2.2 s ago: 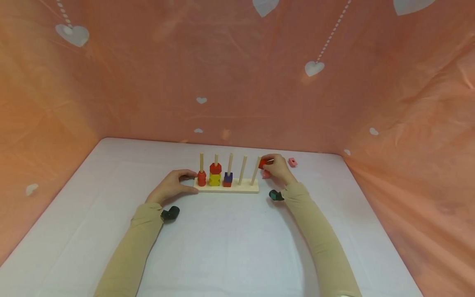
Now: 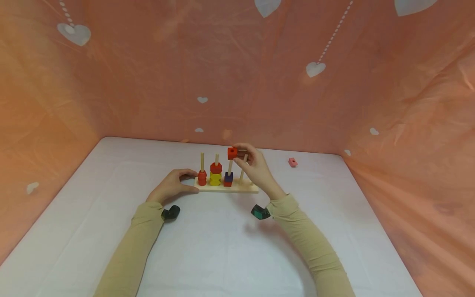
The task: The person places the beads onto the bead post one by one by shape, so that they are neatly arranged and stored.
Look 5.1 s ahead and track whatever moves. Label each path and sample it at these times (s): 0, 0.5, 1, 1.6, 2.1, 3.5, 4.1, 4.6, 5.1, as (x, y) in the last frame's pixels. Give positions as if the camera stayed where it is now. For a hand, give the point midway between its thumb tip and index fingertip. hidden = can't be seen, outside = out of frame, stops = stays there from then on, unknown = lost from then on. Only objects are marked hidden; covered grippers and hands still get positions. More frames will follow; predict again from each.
red cube bead: (232, 153) (231, 163) (230, 172) stops
right hand: (231, 153) (231, 163) (229, 172) (239, 174) (258, 181) (263, 174) (264, 174) (265, 174) (268, 168)

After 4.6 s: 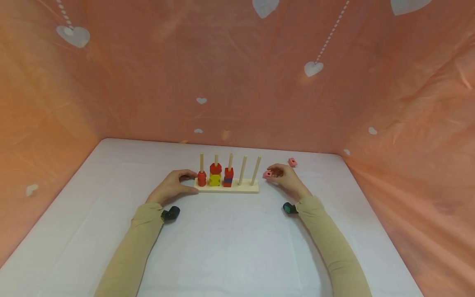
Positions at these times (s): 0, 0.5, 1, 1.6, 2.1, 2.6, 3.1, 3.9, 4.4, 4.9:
pink trapezoid bead: (267, 175) (269, 168) (268, 143) (246, 153) (244, 155) (242, 167) (241, 178) (240, 183) stops
right hand: (264, 175) (267, 168) (266, 145) (247, 153) (243, 156) (242, 167) (240, 179) (240, 183) (252, 177) (278, 164)

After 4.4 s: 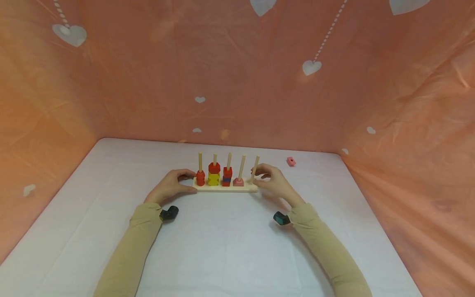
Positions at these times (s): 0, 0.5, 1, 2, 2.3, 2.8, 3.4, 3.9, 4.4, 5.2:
pink trapezoid bead: (290, 162) (290, 162) (290, 162) (290, 160) (289, 160) (288, 161) (288, 162) (289, 163) (287, 151) (262, 143)
right hand: (250, 177) (276, 163) (289, 159) (286, 158) (285, 158) (285, 161) (284, 162) (286, 163) (283, 151) (260, 145)

